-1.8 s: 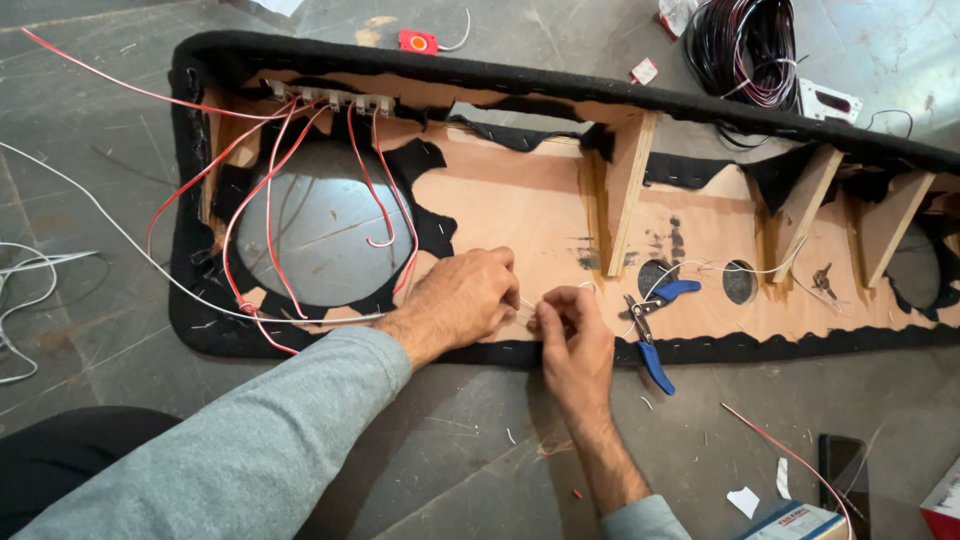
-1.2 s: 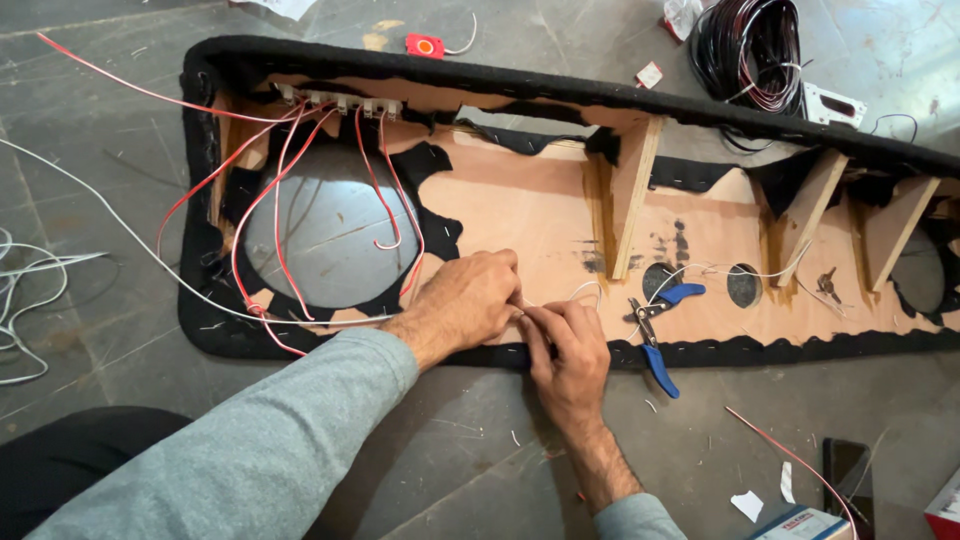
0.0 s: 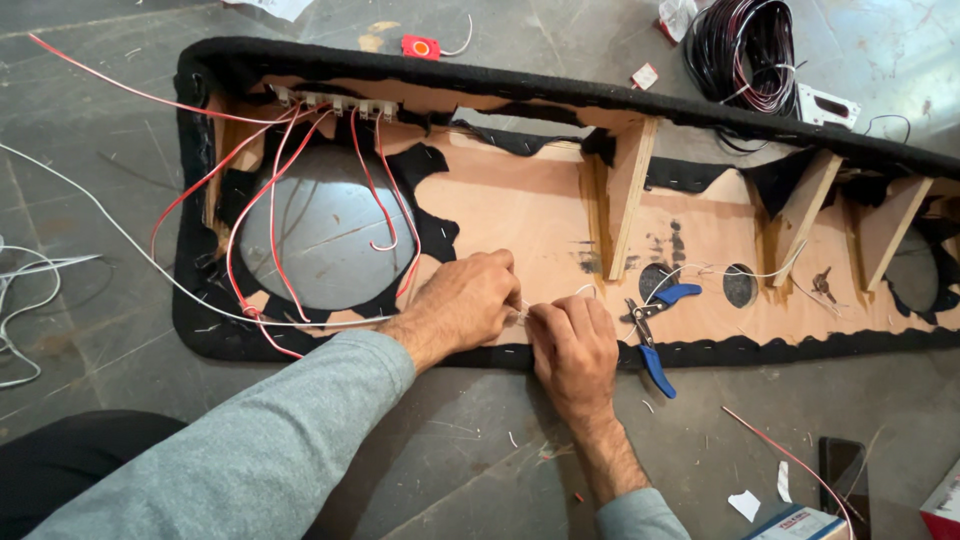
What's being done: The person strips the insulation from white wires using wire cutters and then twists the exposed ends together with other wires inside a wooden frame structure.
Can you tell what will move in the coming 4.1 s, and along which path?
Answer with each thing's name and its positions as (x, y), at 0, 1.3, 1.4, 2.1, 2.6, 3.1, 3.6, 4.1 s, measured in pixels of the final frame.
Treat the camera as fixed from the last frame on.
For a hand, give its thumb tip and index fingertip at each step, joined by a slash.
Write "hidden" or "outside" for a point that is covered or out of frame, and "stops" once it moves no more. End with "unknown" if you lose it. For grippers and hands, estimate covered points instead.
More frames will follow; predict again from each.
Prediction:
right hand: (530, 320)/(537, 308) (540, 310)/(536, 298) (540, 324)/(536, 294) (527, 309)/(533, 311) (543, 301)/(542, 300) (519, 322)/(527, 307) (519, 323)/(527, 320) (527, 318)/(537, 309)

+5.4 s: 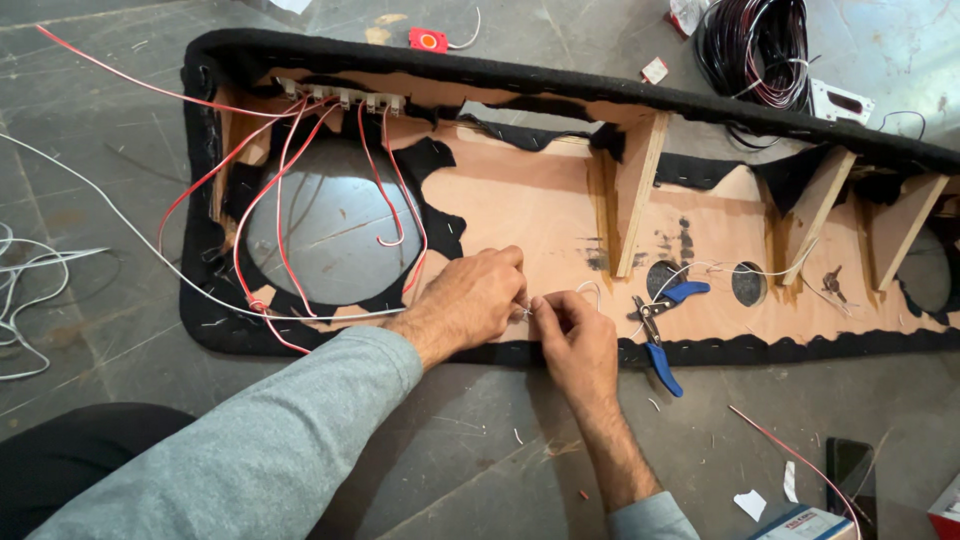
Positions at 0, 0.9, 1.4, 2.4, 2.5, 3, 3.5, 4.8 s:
right hand: (538, 302)/(542, 307) (533, 317)/(537, 316) (542, 320)/(544, 299) (538, 302)/(543, 309) (552, 300)/(547, 300) (529, 322)/(536, 307) (530, 315)/(537, 318) (525, 314)/(533, 309)

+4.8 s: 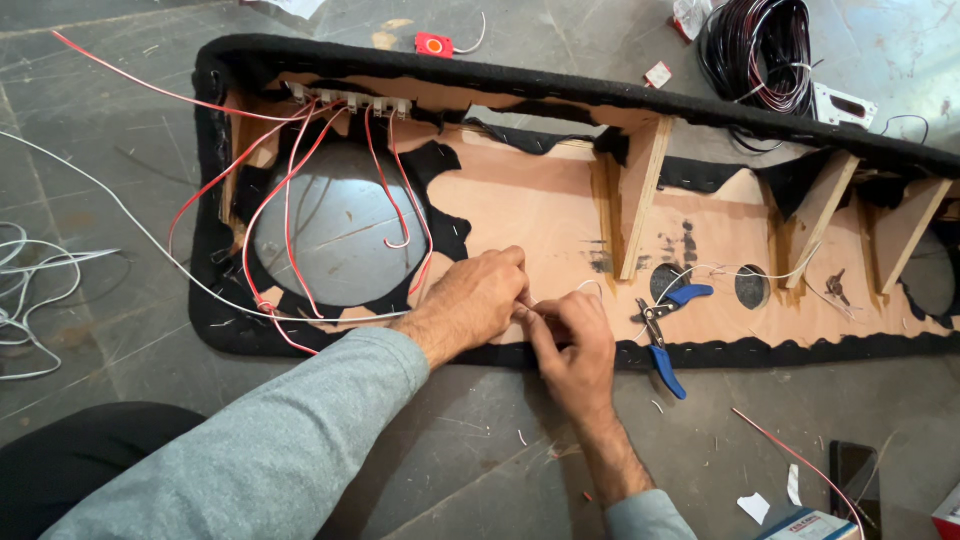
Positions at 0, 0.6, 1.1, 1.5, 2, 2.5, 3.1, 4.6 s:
blue-handled wire cutters: (655, 324) (655, 324) (655, 324) (655, 324) (655, 324) (655, 324) (704, 327) (535, 435)
long white wire: (190, 278) (190, 279) (191, 279) (191, 278) (193, 279) (178, 279) (156, 229) (33, 226)
left hand: (520, 315)/(520, 306) (519, 315)/(519, 311) (525, 320)/(519, 312) (523, 321)/(519, 313) (524, 319)/(530, 300) (500, 300)/(500, 268) (349, 325)/(359, 297) (212, 322)/(219, 296)
right hand: (530, 315)/(538, 310) (536, 330)/(537, 316) (531, 313)/(539, 319) (533, 315)/(534, 317) (628, 298)/(620, 295) (795, 397)/(841, 382) (682, 354)/(702, 334) (521, 453)/(516, 432)

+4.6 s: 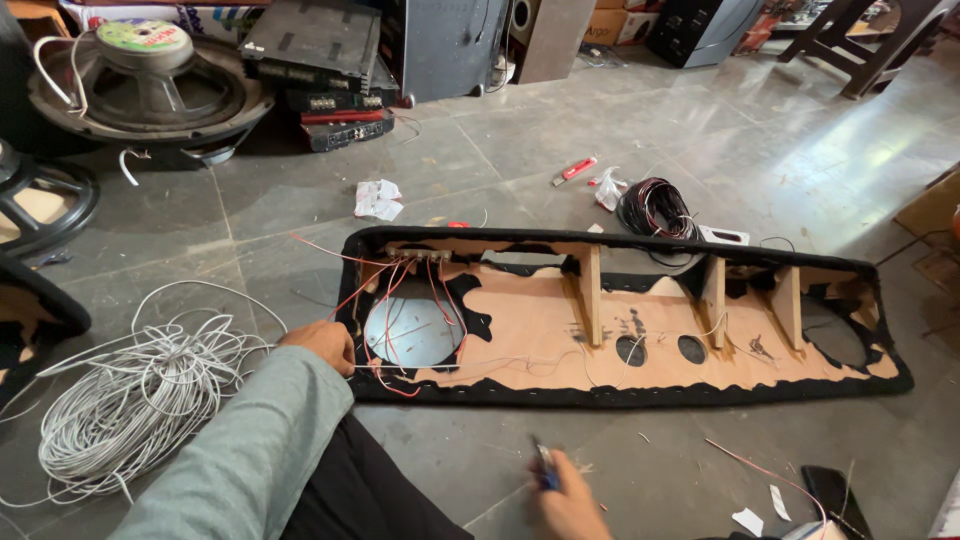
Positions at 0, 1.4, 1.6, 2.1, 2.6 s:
blue-handled wire cutters: (546, 468) (381, 399) (382, 400) (388, 391) (396, 387)
right hand: (538, 483)/(531, 465) (375, 406)/(371, 394) (375, 407)/(373, 396) stops

